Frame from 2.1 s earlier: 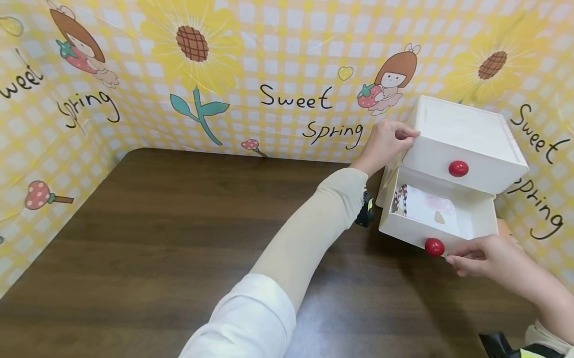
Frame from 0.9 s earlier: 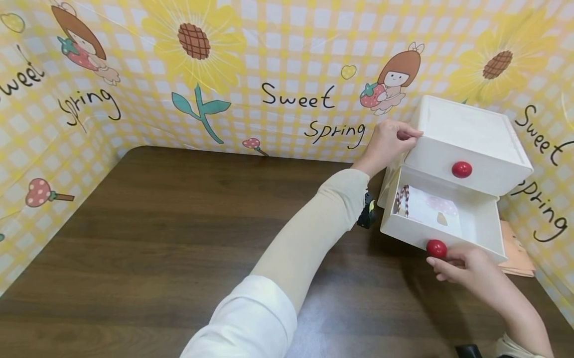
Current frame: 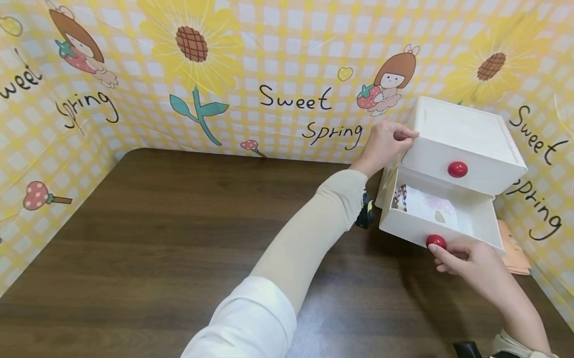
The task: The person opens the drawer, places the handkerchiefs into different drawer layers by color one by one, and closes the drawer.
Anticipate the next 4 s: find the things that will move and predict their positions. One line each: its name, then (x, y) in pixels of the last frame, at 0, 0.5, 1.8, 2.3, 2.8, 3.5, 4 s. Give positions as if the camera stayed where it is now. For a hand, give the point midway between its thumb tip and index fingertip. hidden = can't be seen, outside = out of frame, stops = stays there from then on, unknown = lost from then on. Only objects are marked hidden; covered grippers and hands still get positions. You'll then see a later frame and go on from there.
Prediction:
white drawer with red knob: (439, 216) (438, 213) (438, 204) (438, 200) (439, 198) (440, 195) (438, 192)
right hand: (420, 253) (419, 248) (421, 233) (420, 224) (423, 218) (422, 208) (421, 204)

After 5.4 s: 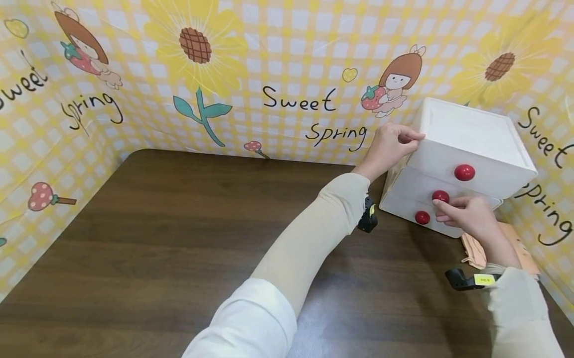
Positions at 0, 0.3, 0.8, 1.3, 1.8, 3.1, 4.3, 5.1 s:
white drawer with red knob: (422, 214) (422, 214) (422, 214) (422, 211) (422, 211) (423, 217) (424, 223) (424, 225)
right hand: (424, 207) (422, 213) (416, 221) (410, 219) (408, 218) (409, 227) (409, 242) (406, 246)

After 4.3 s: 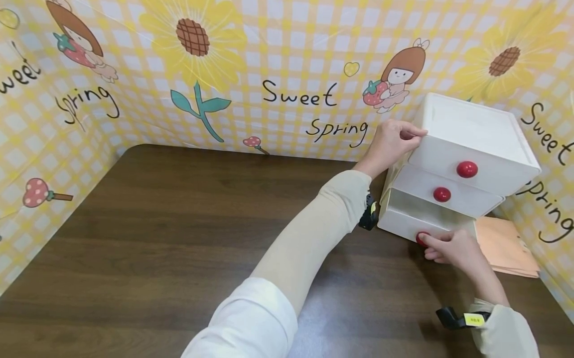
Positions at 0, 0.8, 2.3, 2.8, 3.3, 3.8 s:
white drawer with red knob: (425, 221) (425, 223) (425, 233) stops
right hand: (409, 239) (407, 243) (405, 266) (409, 266) (436, 274) (463, 281)

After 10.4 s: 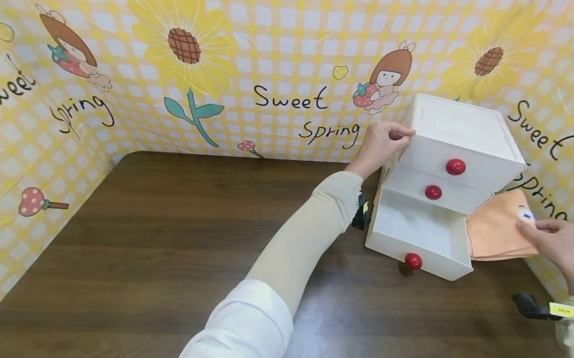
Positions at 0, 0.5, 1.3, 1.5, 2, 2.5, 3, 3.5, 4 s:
folded orange handkerchief: (502, 229) (504, 225) (508, 231) (505, 231) (485, 218) (458, 203) (435, 193) (419, 199) (418, 207)
right hand: (512, 226) (514, 222) (523, 226) (517, 226) (503, 214) (479, 202) (451, 194) (433, 203) (432, 214)

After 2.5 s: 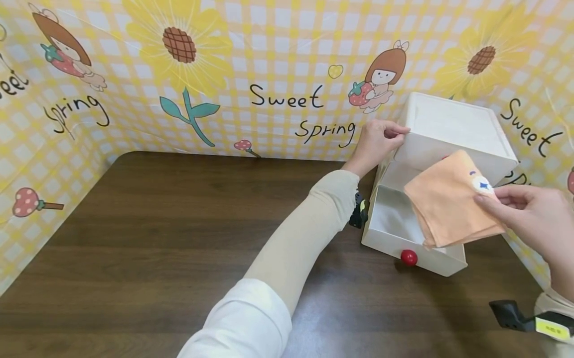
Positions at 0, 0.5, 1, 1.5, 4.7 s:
folded orange handkerchief: (451, 200) (429, 190) (413, 197) (413, 205) (411, 224)
right hand: (471, 199) (444, 191) (427, 200) (426, 212) (433, 246)

